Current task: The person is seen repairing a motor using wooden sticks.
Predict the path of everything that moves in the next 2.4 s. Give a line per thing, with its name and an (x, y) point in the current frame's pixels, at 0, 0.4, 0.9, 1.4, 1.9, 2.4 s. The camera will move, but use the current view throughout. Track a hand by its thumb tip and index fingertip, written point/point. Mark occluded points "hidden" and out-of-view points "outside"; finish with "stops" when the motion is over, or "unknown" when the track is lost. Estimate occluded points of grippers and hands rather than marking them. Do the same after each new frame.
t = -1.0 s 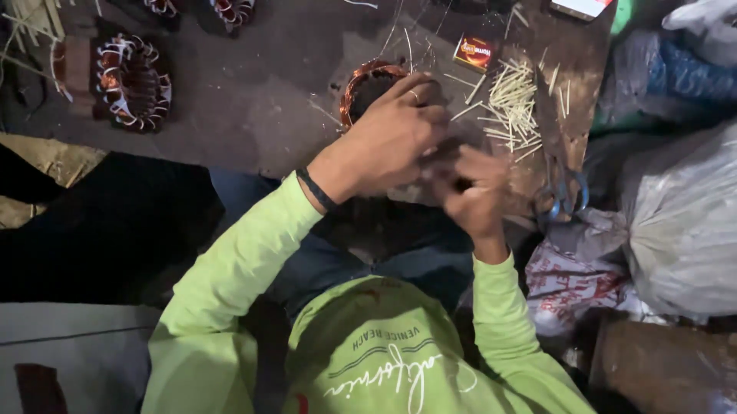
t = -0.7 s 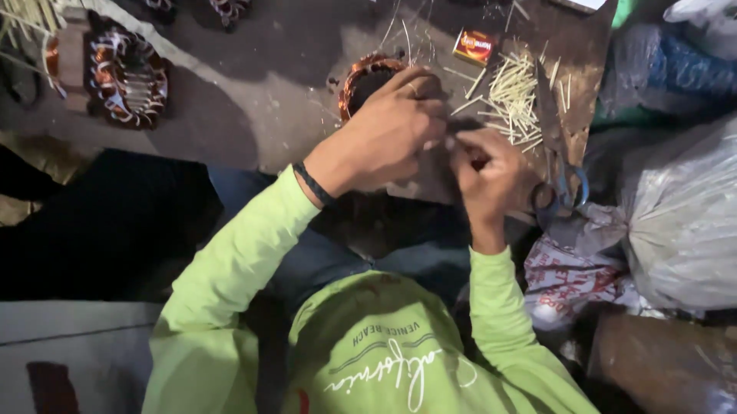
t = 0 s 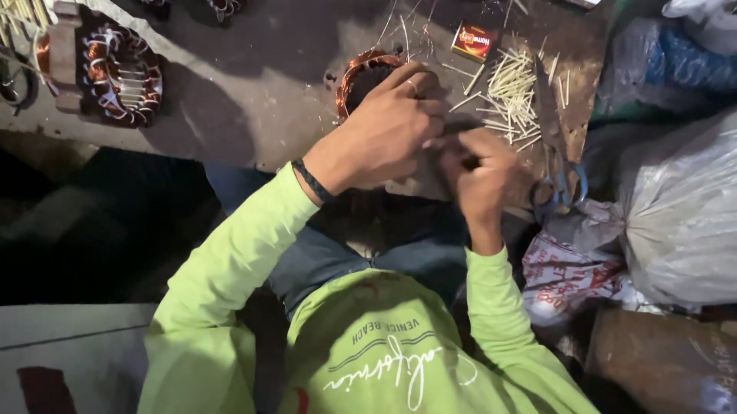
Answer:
small dark scraping blade: (458, 154) (452, 165) (451, 152) (455, 147) (505, 148) (455, 149)
left hand: (418, 156)/(429, 137) (415, 152)/(425, 140) (414, 155)/(455, 124) (426, 153)/(446, 130) (416, 152)/(428, 139) (416, 150)/(430, 137)
right hand: (444, 160)/(440, 152) (471, 180)/(473, 178) (441, 158)/(453, 148) (450, 161)/(451, 154) (511, 156)/(517, 149) (453, 155)/(461, 148)

